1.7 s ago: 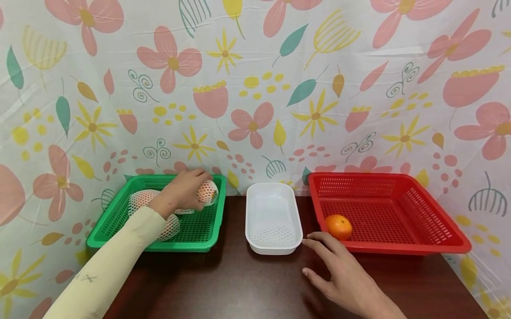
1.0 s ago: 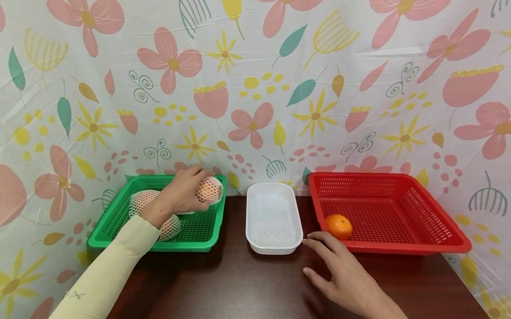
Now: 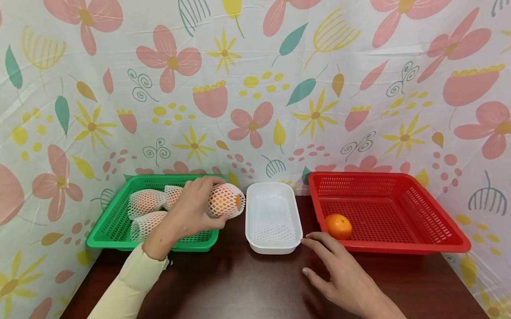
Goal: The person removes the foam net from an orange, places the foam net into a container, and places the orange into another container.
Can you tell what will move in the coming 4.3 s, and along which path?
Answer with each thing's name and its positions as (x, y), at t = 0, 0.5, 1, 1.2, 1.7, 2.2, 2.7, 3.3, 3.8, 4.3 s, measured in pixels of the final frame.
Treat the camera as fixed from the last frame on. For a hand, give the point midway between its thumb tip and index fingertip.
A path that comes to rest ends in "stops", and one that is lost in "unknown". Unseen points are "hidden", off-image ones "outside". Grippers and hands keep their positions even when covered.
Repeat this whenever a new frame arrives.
orange: (224, 201) (233, 214) (244, 229) (248, 234) (254, 245) (260, 250) (265, 256) (271, 260) (275, 260) (277, 262)
white foam net: (226, 201) (233, 214) (244, 229) (248, 234) (255, 245) (261, 250) (266, 255) (269, 259) stops
left hand: (234, 198) (244, 213) (257, 228) (261, 234) (269, 244) (275, 250) (280, 255) (282, 261) (283, 262) (285, 264)
right hand: (311, 258) (310, 259) (308, 258) (307, 257) (299, 259) (293, 256) (292, 258) (292, 265) (292, 267) (289, 268)

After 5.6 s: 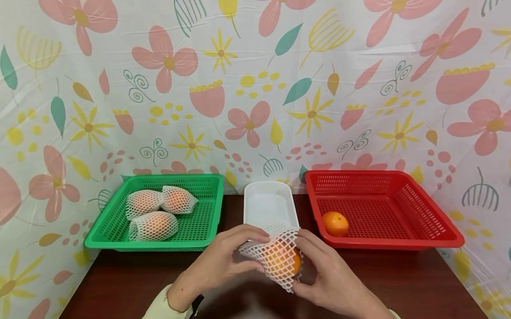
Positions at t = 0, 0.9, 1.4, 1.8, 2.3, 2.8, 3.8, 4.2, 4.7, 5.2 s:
orange: (282, 260) (286, 256) (287, 255) (291, 251) (296, 247) (301, 243) (313, 233) (319, 229) (326, 225) (336, 222)
white foam net: (273, 256) (278, 254) (278, 252) (278, 249) (276, 245) (275, 244) (272, 239) (269, 231) (264, 223) (265, 216)
left hand: (275, 256) (270, 254) (268, 252) (267, 249) (266, 247) (266, 247) (261, 240) (257, 234) (254, 224) (258, 216)
right hand: (294, 264) (300, 261) (302, 258) (303, 253) (306, 249) (309, 246) (321, 236) (328, 233) (334, 228) (344, 225)

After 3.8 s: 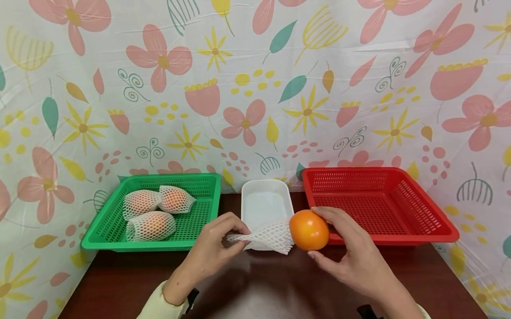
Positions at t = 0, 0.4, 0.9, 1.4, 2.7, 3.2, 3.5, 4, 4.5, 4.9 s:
orange: (309, 230) (315, 227) (322, 222) (332, 219) (348, 208) (352, 207) (354, 207) (356, 209) (357, 215) (357, 219)
white foam net: (268, 237) (265, 229) (260, 220) (262, 213) (267, 206) stops
left hand: (258, 238) (254, 232) (251, 223) (255, 215) (266, 207) (267, 209) (268, 209) stops
right hand: (317, 233) (324, 230) (330, 225) (340, 222) (356, 210) (359, 208) (361, 207) (361, 210) (364, 214) (364, 218)

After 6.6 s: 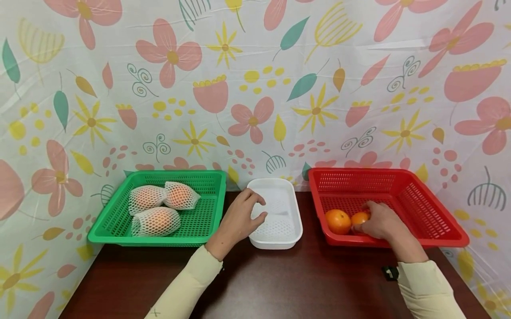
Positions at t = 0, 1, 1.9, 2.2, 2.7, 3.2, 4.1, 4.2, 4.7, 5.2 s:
left hand: (272, 208) (266, 212) (255, 216) (250, 216) (236, 213) (218, 212) (191, 207) (189, 207) (176, 206) (169, 207)
right hand: (367, 219) (362, 210) (348, 213) (342, 217) (333, 223) (328, 228) (322, 237) stops

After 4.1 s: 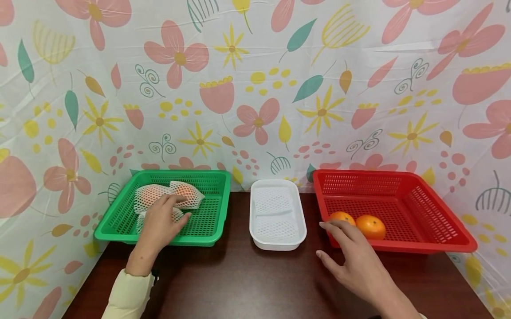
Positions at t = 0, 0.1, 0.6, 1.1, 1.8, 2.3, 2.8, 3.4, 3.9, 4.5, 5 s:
orange: (163, 220) (163, 220) (163, 220) (163, 219) (165, 219) (166, 218) (166, 218) (167, 216) (168, 213) (173, 211) (179, 208)
white foam net: (144, 222) (144, 222) (167, 221) (169, 221) (170, 218) (170, 218) (169, 218) (172, 217) (172, 214) (177, 214) (184, 212)
left hand: (196, 207) (193, 206) (181, 205) (174, 206) (178, 211) (177, 212) (177, 211) (178, 209) (179, 207) (181, 204) (190, 202)

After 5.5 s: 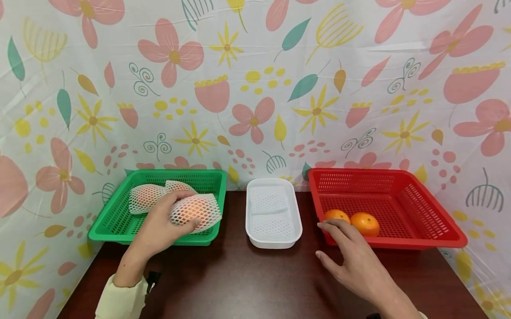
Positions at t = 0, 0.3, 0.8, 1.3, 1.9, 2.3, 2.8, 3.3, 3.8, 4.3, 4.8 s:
orange: (192, 213) (202, 218) (218, 224) (231, 235) (243, 243) (250, 246) (255, 248) (261, 251) (267, 250) (270, 248) (272, 248)
white foam net: (196, 214) (206, 218) (220, 225) (232, 235) (244, 244) (250, 247) (255, 249) (262, 252) (266, 252) stops
left hand: (204, 207) (215, 213) (229, 220) (243, 231) (254, 239) (260, 243) (265, 245) (273, 246) (277, 245) (282, 244) (282, 246)
right hand: (325, 240) (325, 240) (320, 240) (315, 243) (307, 247) (300, 250) (291, 252) (292, 256) (291, 258) (283, 257) (284, 259)

